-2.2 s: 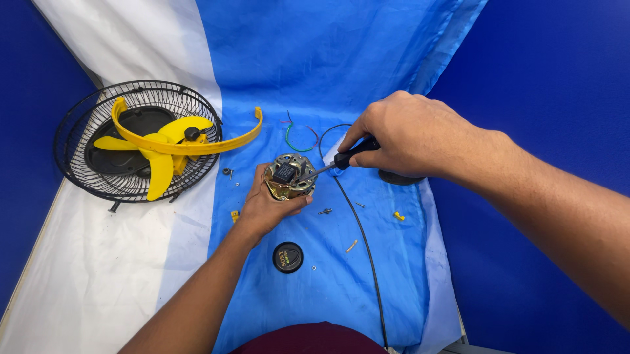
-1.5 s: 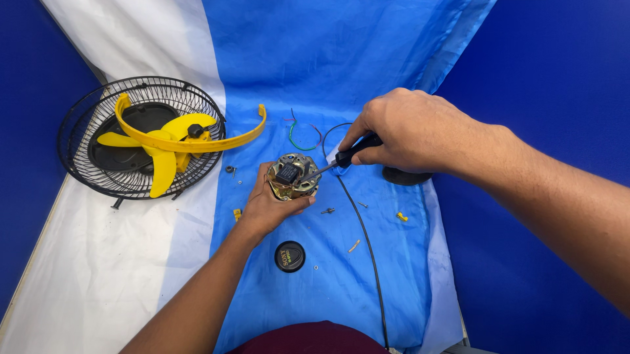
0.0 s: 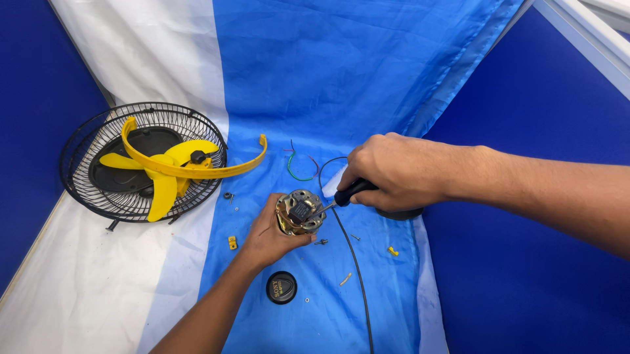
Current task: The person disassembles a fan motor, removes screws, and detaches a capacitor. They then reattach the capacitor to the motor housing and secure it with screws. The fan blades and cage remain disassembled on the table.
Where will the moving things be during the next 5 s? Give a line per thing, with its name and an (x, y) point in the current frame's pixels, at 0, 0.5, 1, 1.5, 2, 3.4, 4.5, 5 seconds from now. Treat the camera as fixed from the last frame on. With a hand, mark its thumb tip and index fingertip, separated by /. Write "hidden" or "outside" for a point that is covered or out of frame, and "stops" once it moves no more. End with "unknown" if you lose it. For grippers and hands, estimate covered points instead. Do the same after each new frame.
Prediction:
metal fan motor with capacitor: (299, 212) (308, 218) (303, 209) (301, 205) (305, 212) (313, 219) (310, 210) (317, 220)
black-handled screwdriver: (343, 198) (354, 202) (353, 195) (343, 183) (344, 190) (360, 205) (352, 194) (368, 207)
right hand: (361, 202)/(338, 190) (372, 205)/(368, 192) (357, 196)/(350, 186) (355, 190)/(334, 174) (358, 190)/(344, 183) (364, 202)/(364, 201) (367, 205)/(339, 189) (371, 200)/(381, 211)

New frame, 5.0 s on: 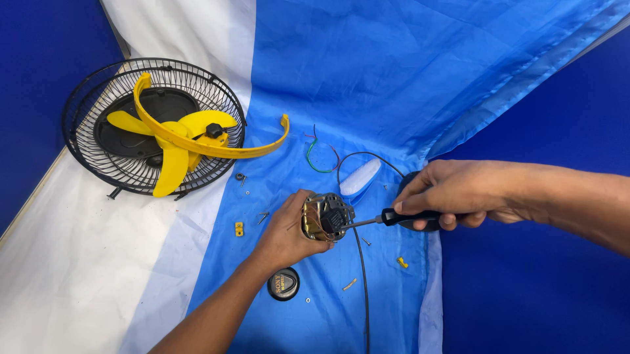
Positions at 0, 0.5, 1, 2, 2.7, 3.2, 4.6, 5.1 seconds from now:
metal fan motor with capacitor: (327, 217) (326, 215) (327, 214) (325, 216) (325, 214) (326, 215) (332, 244) (330, 262)
black-handled screwdriver: (390, 216) (388, 213) (391, 218) (387, 210) (387, 214) (392, 223) hidden (363, 240)
left hand: (331, 247)/(318, 202) (332, 246)/(319, 201) (330, 245)/(319, 202) (331, 246)/(318, 201) (332, 245)/(317, 203) (331, 246)/(319, 201) (333, 272)/(312, 229) (322, 291)/(307, 243)
right hand: (395, 210)/(402, 221) (407, 223)/(391, 206) (400, 228)/(400, 216) (399, 217)/(383, 203) (404, 226)/(388, 207) (416, 237)/(391, 214) (345, 241)/(362, 208) (315, 249)/(319, 216)

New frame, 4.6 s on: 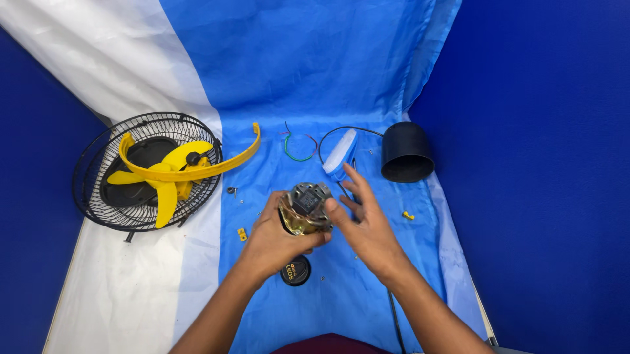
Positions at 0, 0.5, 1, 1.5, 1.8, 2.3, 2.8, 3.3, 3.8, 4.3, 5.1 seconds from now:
metal fan motor with capacitor: (306, 208) (306, 225) (306, 230) (330, 233) (391, 219) (403, 199) stops
curved yellow plastic bracket: (191, 175) (191, 175) (191, 175) (191, 175) (191, 175) (191, 175) (191, 175) (191, 175) (191, 175) (189, 187) (287, 177)
left hand: (328, 235)/(303, 203) (323, 255)/(300, 217) (321, 256)/(297, 221) (318, 257)/(291, 216) (297, 251)/(284, 234) (296, 256)/(287, 241) (284, 265)/(278, 252) (285, 271)/(280, 257) (207, 197)/(192, 168) (199, 193)/(191, 176) (255, 185)/(250, 154)
right hand: (330, 204)/(346, 171) (300, 219)/(304, 189) (306, 216)/(313, 190) (325, 224)/(344, 214) (388, 195)/(401, 215) (393, 190)/(429, 171) (329, 244)/(324, 229) (326, 242)/(328, 223) (334, 240)/(337, 226) (334, 243)/(337, 230) (334, 247)/(336, 232)

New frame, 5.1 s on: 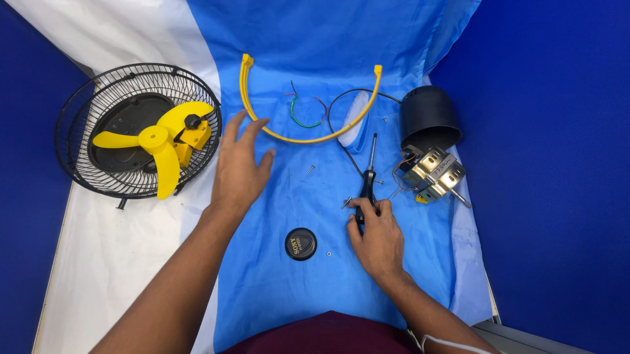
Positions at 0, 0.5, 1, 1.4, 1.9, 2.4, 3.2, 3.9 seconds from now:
yellow three-blade fan propeller: (155, 139) (155, 139) (190, 102) (308, 165) (294, 172) stops
black wire fan grille with oval plate: (136, 133) (136, 133) (136, 133) (136, 133) (136, 133) (144, 139) (184, 69) (209, 62)
left hand: (270, 151)/(264, 116) (185, 166)/(149, 141) (211, 151)/(183, 112) (300, 213)/(282, 165) (172, 169)/(183, 183) (164, 196)/(156, 203) (180, 144)/(151, 132) (153, 132)/(120, 89)
right hand: (352, 220)/(355, 204) (352, 218)/(354, 205) (405, 183)/(420, 162) (415, 191)/(453, 146) (413, 189)/(452, 145) stops

